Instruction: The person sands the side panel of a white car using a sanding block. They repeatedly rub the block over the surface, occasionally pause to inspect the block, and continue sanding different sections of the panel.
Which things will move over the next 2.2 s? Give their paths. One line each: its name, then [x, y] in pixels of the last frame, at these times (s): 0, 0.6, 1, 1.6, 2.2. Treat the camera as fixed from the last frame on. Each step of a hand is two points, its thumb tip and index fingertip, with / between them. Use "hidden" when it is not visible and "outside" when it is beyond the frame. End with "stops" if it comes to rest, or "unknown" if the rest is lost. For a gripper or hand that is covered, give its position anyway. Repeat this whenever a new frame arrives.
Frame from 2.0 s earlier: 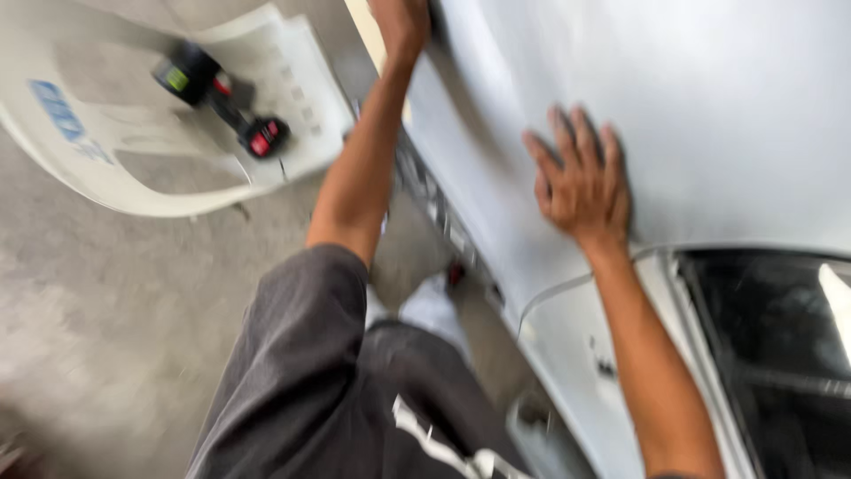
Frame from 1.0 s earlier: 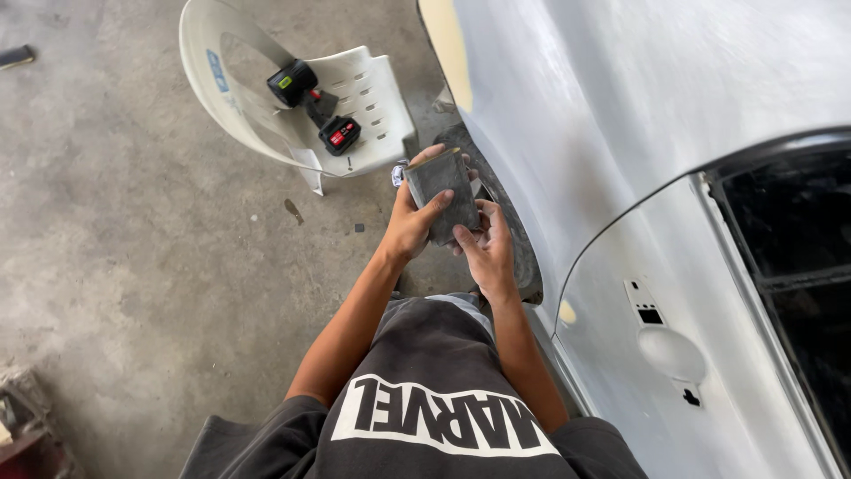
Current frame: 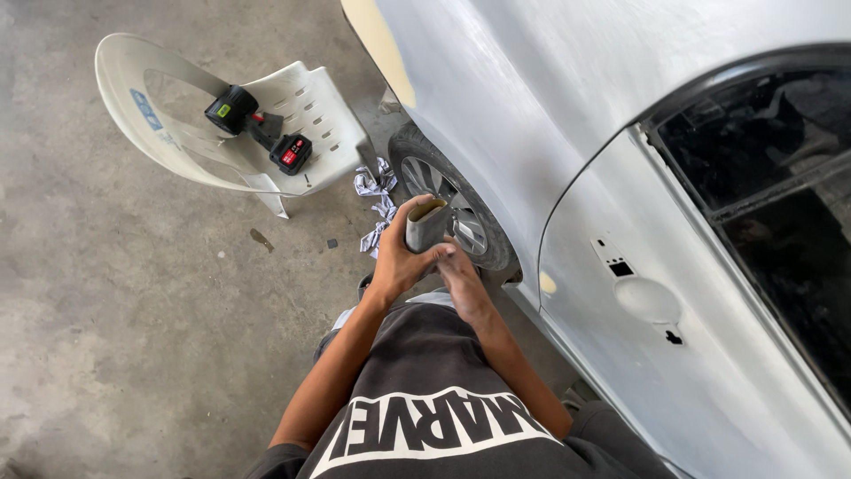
gray sandpaper-wrapped sanding block: [427, 229] [444, 246] [484, 63] [489, 63] [495, 62]
left hand: [453, 250]/[431, 198] [455, 225]/[446, 189] [500, 55]/[486, 25] [474, 47]/[450, 28] [501, 42]/[477, 13]
right hand: [441, 254]/[432, 245] [458, 254]/[438, 245] [611, 254]/[630, 244] [625, 280]/[649, 277] [615, 270]/[636, 264]

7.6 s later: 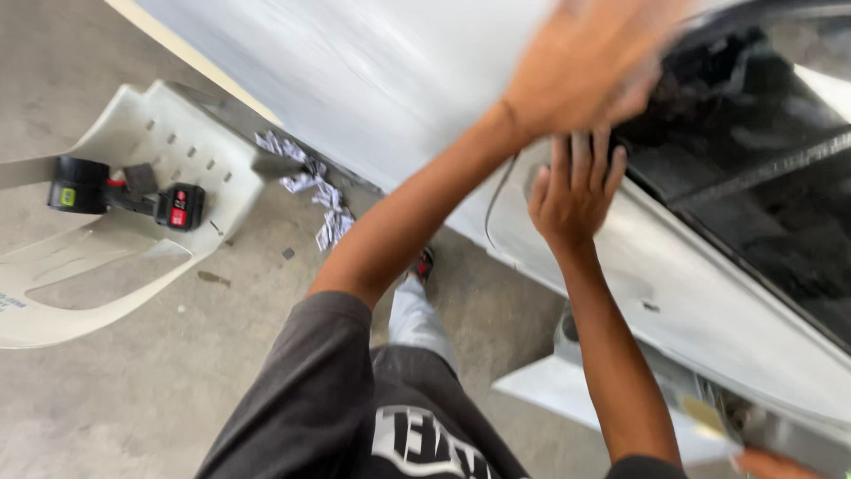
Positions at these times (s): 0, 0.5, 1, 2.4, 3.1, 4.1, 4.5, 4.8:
gray sandpaper-wrapped sanding block: hidden hidden hidden [353, 156] [403, 146] [360, 167] [353, 169] [358, 176]
right hand: [547, 166]/[559, 128] [543, 164]/[557, 124] [543, 157]/[558, 120] [392, 154]/[393, 98] [461, 167]/[448, 95] [400, 203]/[413, 112] [387, 200]/[405, 120] [396, 206]/[411, 125]

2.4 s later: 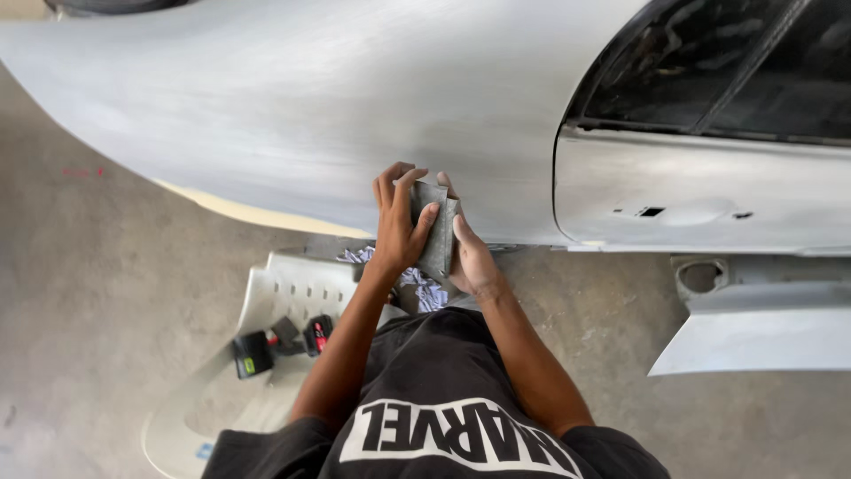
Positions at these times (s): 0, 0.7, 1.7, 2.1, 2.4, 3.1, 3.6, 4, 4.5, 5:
gray sandpaper-wrapped sanding block: [435, 229] [467, 203] [452, 230] [448, 234] [453, 237] [441, 229] [450, 228] stops
left hand: [440, 203]/[423, 171] [467, 273]/[472, 218] [444, 244]/[443, 218] [446, 224]/[445, 179] [451, 233]/[461, 193] [440, 228]/[445, 184] [435, 226]/[454, 169] [427, 227]/[447, 167] [431, 229]/[445, 181] [425, 228]/[448, 179]
right hand: [462, 212]/[441, 178] [514, 195]/[479, 155] [491, 238]/[466, 179] [480, 241]/[461, 186] [487, 242]/[467, 187] [470, 228]/[451, 179] [485, 225]/[454, 191] [467, 224]/[462, 179] [450, 233]/[460, 186] [458, 233]/[466, 186]

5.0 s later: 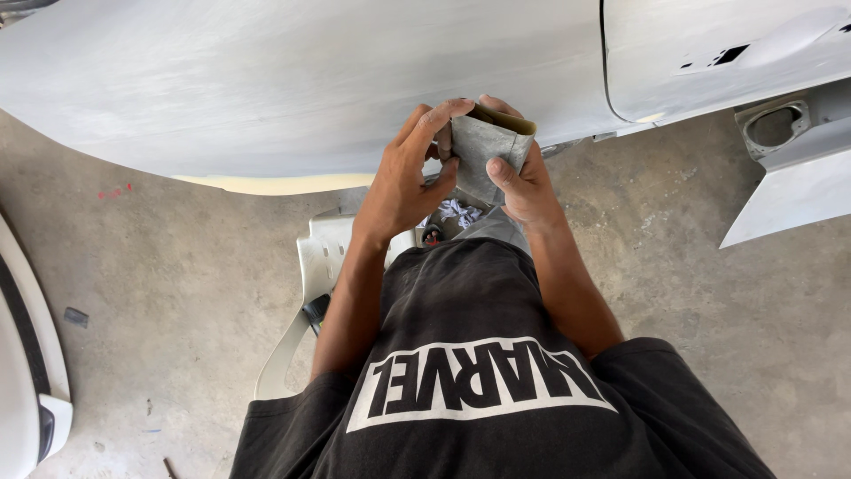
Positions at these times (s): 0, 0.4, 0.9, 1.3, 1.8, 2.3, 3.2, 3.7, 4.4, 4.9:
gray sandpaper-wrapped sanding block: [488, 153] [491, 153] [494, 154] [495, 156] [497, 154] [496, 154] [508, 141] [512, 135] [507, 139] [500, 136]
left hand: [454, 166]/[468, 102] [467, 172]/[471, 101] [462, 163]/[473, 106] [467, 166]/[474, 108] [475, 158]/[476, 107] [486, 165]/[477, 106] [500, 179]/[499, 124] [511, 196]/[510, 136] [503, 199]/[504, 144] [503, 196]/[494, 138]
right hand: [492, 161]/[487, 102] [496, 159]/[490, 100] [500, 162]/[493, 102] [500, 164]/[492, 103] [503, 159]/[495, 102] [503, 158]/[495, 101] [531, 129]/[506, 81] [541, 127]/[513, 80] [566, 124]/[504, 84] [557, 128]/[504, 85]

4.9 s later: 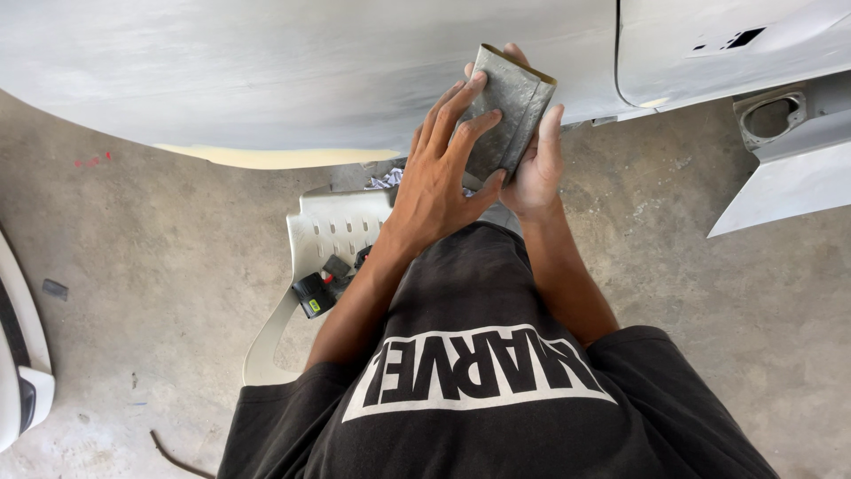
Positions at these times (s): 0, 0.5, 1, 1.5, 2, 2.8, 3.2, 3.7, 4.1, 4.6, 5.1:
gray sandpaper-wrapped sanding block: [504, 113] [503, 107] [501, 104] [446, 38] [410, 19] [426, 23] [425, 27] [495, 70] [488, 67] [483, 64] [462, 69]
left hand: [503, 178]/[498, 115] [508, 168]/[494, 106] [494, 171]/[494, 118] [434, 100]/[415, 47] [397, 38]/[387, 7] [453, 77]/[389, 24] [459, 80]/[399, 29] [495, 121]/[476, 62] [490, 120]/[470, 66] [476, 98]/[472, 63] [472, 97]/[455, 79]
right hand: [565, 107]/[511, 58] [547, 101]/[503, 55] [541, 93]/[522, 55] [406, 68]/[427, 22] [393, 55]/outside [518, 51]/outside [550, 59]/[560, 20] [594, 107]/[566, 52] [557, 103]/[565, 48] [505, 107]/[526, 79] [503, 116]/[509, 75]

